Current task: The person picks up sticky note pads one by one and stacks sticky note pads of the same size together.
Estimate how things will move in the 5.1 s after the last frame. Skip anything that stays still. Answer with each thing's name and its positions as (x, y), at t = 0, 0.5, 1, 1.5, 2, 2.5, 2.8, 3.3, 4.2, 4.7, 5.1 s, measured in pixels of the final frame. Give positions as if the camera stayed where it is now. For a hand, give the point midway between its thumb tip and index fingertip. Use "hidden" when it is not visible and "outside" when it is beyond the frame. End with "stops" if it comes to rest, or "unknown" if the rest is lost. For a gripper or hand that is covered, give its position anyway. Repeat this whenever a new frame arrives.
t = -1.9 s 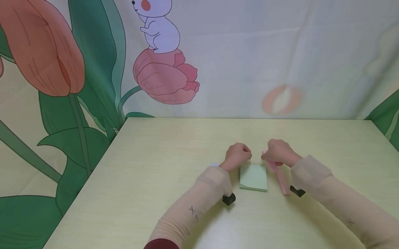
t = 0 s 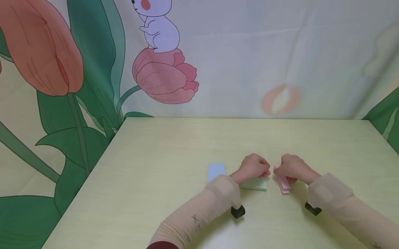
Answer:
left hand: (256, 163) (258, 165) (260, 163) (264, 169) (265, 170) (262, 174) (261, 179) (265, 186) stops
right hand: (266, 166) (267, 167) (271, 163) (271, 168) (270, 170) (271, 158) (264, 157) (263, 160) stops

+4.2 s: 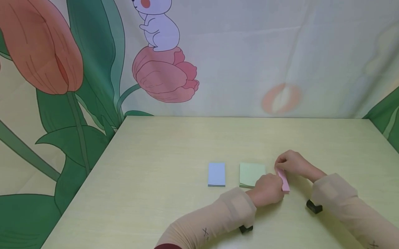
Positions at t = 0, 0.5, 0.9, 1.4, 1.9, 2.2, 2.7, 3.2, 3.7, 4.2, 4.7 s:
left hand: (265, 185) (265, 185) (264, 184) (263, 181) (260, 170) (260, 164) (262, 163) (259, 169) (258, 178) stops
right hand: (264, 162) (264, 162) (264, 161) (264, 158) (271, 159) (270, 163) (269, 164) (270, 166) (272, 174) stops

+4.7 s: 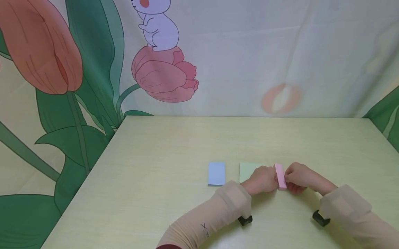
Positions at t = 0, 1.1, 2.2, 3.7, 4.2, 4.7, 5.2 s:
left hand: (259, 179) (260, 186) (255, 195) (269, 189) (262, 188) (262, 183) (261, 184)

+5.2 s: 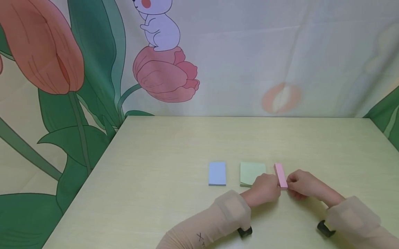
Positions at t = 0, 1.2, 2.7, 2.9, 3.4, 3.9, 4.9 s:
left hand: (262, 183) (263, 171) (254, 179) (244, 167) (231, 159) unknown
right hand: (274, 182) (272, 168) (268, 162) (262, 158) (255, 155) stops

